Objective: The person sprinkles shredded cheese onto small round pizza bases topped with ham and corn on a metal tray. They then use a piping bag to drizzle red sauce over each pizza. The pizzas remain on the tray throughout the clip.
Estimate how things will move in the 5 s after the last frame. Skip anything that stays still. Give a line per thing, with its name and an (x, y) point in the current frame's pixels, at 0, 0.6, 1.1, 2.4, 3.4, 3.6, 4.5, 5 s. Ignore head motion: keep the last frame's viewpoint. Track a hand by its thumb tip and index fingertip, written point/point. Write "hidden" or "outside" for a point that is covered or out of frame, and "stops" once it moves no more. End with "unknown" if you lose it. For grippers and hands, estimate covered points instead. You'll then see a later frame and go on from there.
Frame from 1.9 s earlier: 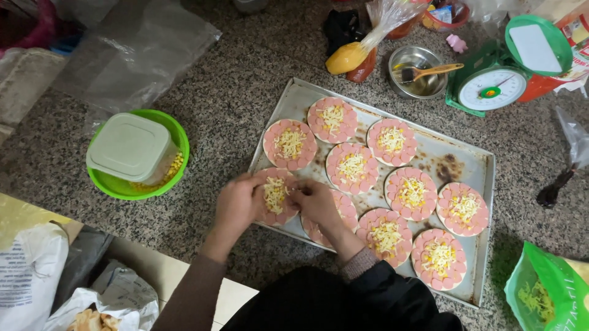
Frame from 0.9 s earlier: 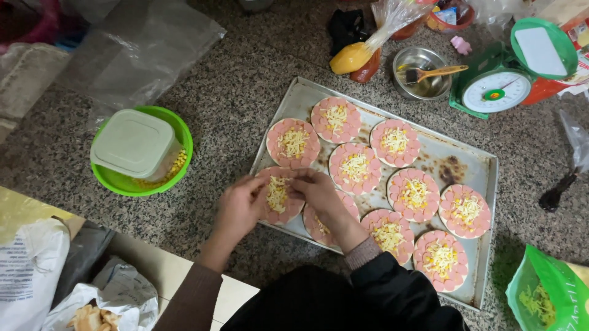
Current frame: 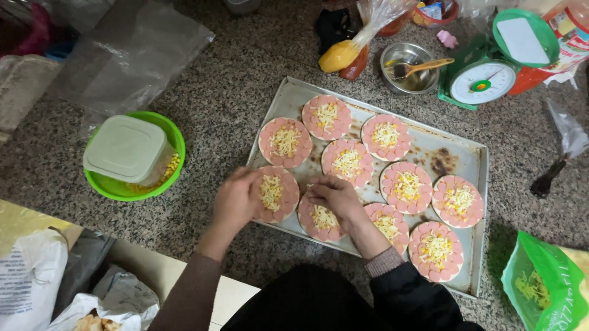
green mozzarella cheese bag: (554, 283) (554, 283) (554, 283) (554, 283) (543, 278) outside outside outside
left hand: (260, 182)/(266, 176) (245, 187)/(248, 182) (245, 187)/(249, 182) (556, 324)/(546, 292) (560, 320)/(544, 319) outside outside outside
right hand: (313, 188)/(310, 182) (295, 189)/(287, 185) (319, 179)/(307, 181) (549, 291)/(535, 288) (548, 223)/(549, 230) outside outside outside

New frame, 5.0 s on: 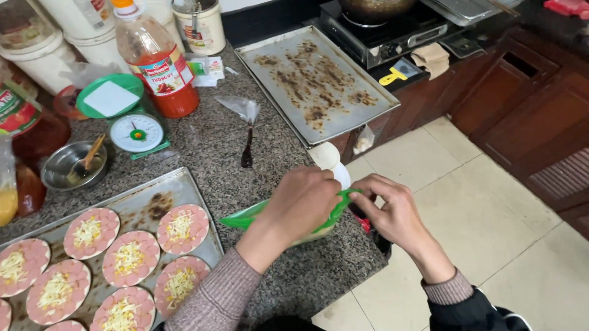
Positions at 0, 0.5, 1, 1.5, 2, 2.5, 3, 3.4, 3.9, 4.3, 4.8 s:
green mozzarella cheese bag: (299, 223) (292, 218) (295, 219) (297, 216) (297, 219) (293, 217) (292, 217) (298, 214) (310, 202) (44, 256) outside
left hand: (333, 197)/(328, 205) (333, 184)/(331, 195) (316, 181)/(319, 191) (284, 187)/(287, 196) (286, 190)/(287, 197) (247, 200)/(243, 205) (240, 205)/(228, 210) (240, 201)/(228, 209) (271, 203)/(268, 202) outside outside
right hand: (350, 194)/(346, 193) (350, 188)/(344, 189) (335, 189)/(341, 190) (336, 184)/(344, 187) (310, 191)/(320, 194) (312, 192)/(325, 194) (316, 191)/(328, 193) (352, 185)/(360, 187) (371, 156)/(369, 138) (302, 166)/(304, 146) (210, 232)/(206, 226)

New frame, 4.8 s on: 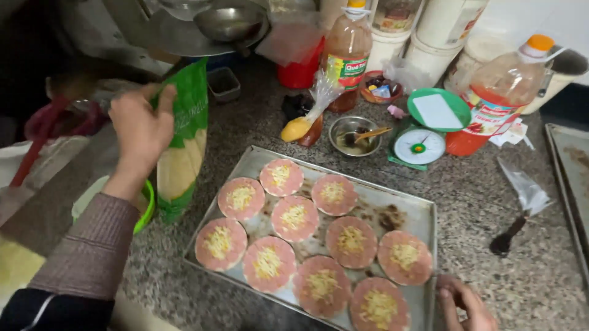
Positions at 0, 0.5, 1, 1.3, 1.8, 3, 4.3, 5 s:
piping bag of yellow sauce: (300, 125) (300, 125) (300, 125) (311, 121) (275, 103) (267, 116) stops
piping bag of red sauce: (313, 131) (313, 131) (313, 131) (313, 131) (313, 131) (310, 127) (466, 289) (417, 309)
left hand: (170, 88)/(164, 107) (133, 134)/(130, 139) (267, 116)/(270, 108) (319, 121)/(311, 104) (277, 105)/(277, 101) (314, 113)/(318, 125) (447, 314)/(432, 318) (435, 293)/(444, 235)
right hand: (443, 292)/(440, 281) (413, 265)/(415, 261) (359, 220)/(357, 214) (362, 215)/(357, 213) (371, 216)/(366, 220) (381, 245)/(373, 245) (436, 238)/(440, 241) (422, 241)/(411, 262)

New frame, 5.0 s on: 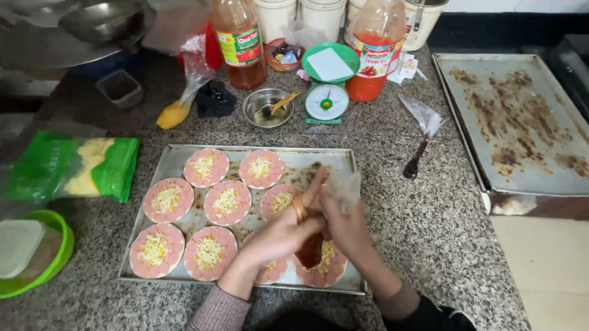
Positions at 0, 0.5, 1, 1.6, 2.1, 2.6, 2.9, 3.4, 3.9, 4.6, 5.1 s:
piping bag of red sauce: (313, 241) (264, 217) (224, 216) (220, 235) (257, 222) (242, 210) (211, 149) (247, 139) (241, 134) (239, 155) (226, 164)
left hand: (324, 222)/(325, 171) (253, 171)/(269, 191) (181, 177)/(196, 210) (179, 199)/(194, 229) (218, 179)/(230, 211) (203, 169)/(217, 201) (184, 119)/(207, 144) (252, 115)/(264, 138) (248, 113)/(247, 141) (251, 139)/(250, 160) (230, 152)/(247, 161)
right hand: (320, 183)/(318, 205) (302, 217)/(298, 198) (276, 225)/(270, 221) (260, 242)/(258, 246) (298, 232)/(292, 233) (291, 223)/(289, 226) (294, 192)/(290, 187) (301, 180)/(294, 187) (300, 181)/(293, 191) (295, 181)/(289, 191) (290, 181)/(283, 189)

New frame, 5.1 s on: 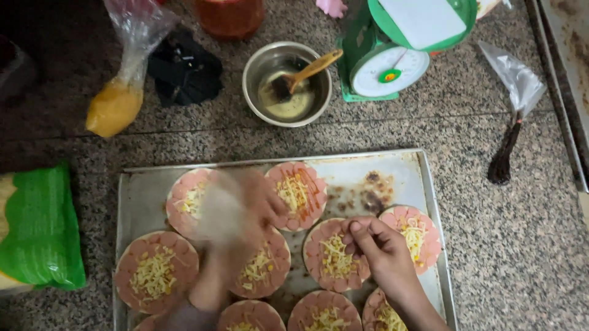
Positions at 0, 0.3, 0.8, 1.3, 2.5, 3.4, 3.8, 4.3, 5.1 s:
piping bag of red sauce: (244, 204) (242, 219) (217, 216) (225, 212) (134, 216) (101, 239) (144, 251) (116, 259) (112, 291)
left hand: (255, 198)/(279, 197) (203, 219)/(270, 222) (170, 253)/(242, 243) (203, 185)/(236, 217) (106, 184)/(161, 214) (58, 213)/(120, 236) (167, 234)/(143, 226) (117, 226)/(129, 268) (109, 261)/(139, 288)
right hand: (355, 225)/(343, 235) (349, 225)/(337, 234) (344, 223)/(332, 234) (334, 219)/(321, 228) (293, 220)/(284, 226) (283, 223)/(274, 229) (275, 227)/(266, 234) (269, 237)/(262, 242) (246, 263)/(238, 269)

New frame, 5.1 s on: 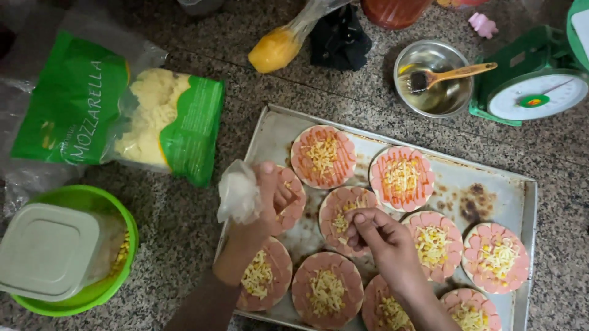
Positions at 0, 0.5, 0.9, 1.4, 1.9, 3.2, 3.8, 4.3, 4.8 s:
piping bag of red sauce: (262, 193) (231, 195) (227, 208) (238, 222) (195, 222) (241, 294) (242, 295) outside outside
left hand: (272, 166)/(278, 200) (234, 157)/(256, 193) (174, 242)/(218, 195) (259, 202)/(224, 196) (181, 206)/(212, 207) (223, 264)/(255, 282) (232, 288)/(238, 284) (201, 313)/(214, 317) outside
right hand: (361, 217)/(346, 222) (363, 222)/(349, 226) (355, 223)/(342, 225) (349, 224)/(338, 232) (346, 227)/(333, 233) (339, 247)/(329, 259) (343, 256)/(330, 263) (341, 257)/(330, 269) (338, 260)/(325, 266)

